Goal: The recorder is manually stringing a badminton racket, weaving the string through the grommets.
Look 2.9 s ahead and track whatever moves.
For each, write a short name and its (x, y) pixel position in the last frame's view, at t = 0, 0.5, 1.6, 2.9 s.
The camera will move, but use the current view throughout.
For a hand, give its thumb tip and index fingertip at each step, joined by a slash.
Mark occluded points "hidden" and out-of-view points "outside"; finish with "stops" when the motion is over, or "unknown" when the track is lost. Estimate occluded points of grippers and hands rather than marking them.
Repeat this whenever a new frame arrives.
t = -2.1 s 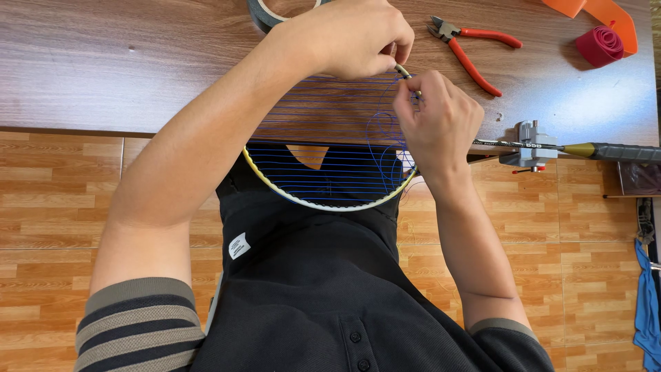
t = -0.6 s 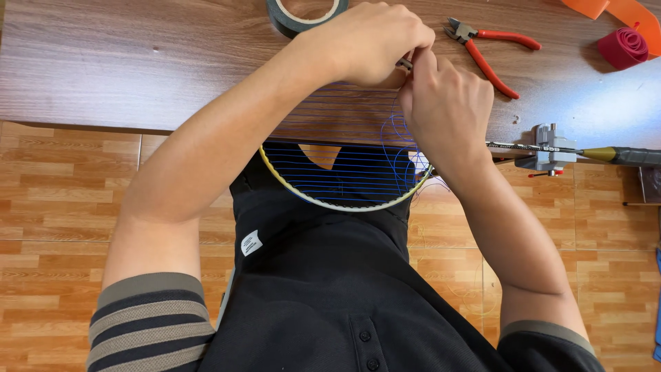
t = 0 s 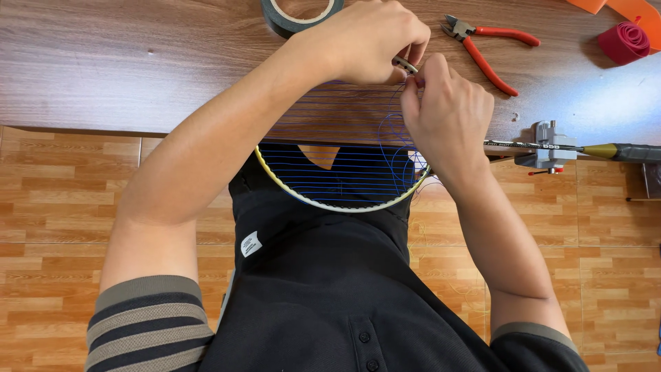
blue racket string: (398, 143) (399, 145) (405, 105) (405, 112)
left hand: (398, 81)/(403, 63) (398, 61)/(407, 60) (409, 56)/(409, 66) (415, 64)/(410, 65)

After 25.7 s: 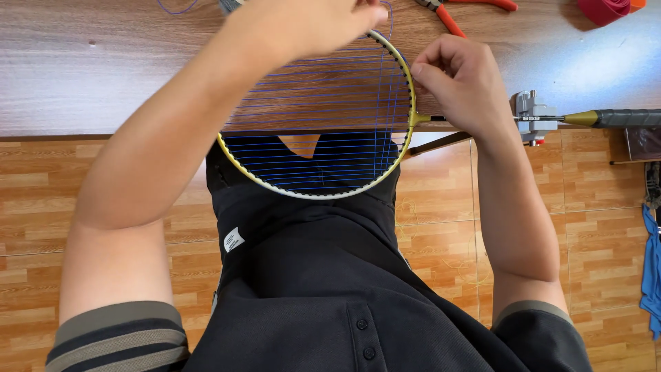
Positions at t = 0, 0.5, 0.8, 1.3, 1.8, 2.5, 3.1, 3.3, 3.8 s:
blue racket string: (384, 88) (382, 94) (382, 93) (381, 103) (382, 103) (380, 105) (383, 99) stops
right hand: (417, 67)/(419, 74) (415, 75)/(420, 79) (421, 81)/(420, 79) (396, 175)/(395, 174) (381, 178)/(383, 180) (386, 183)/(388, 181) (408, 48)/(407, 49) (400, 51)/(398, 57) (412, 66)/(413, 69)

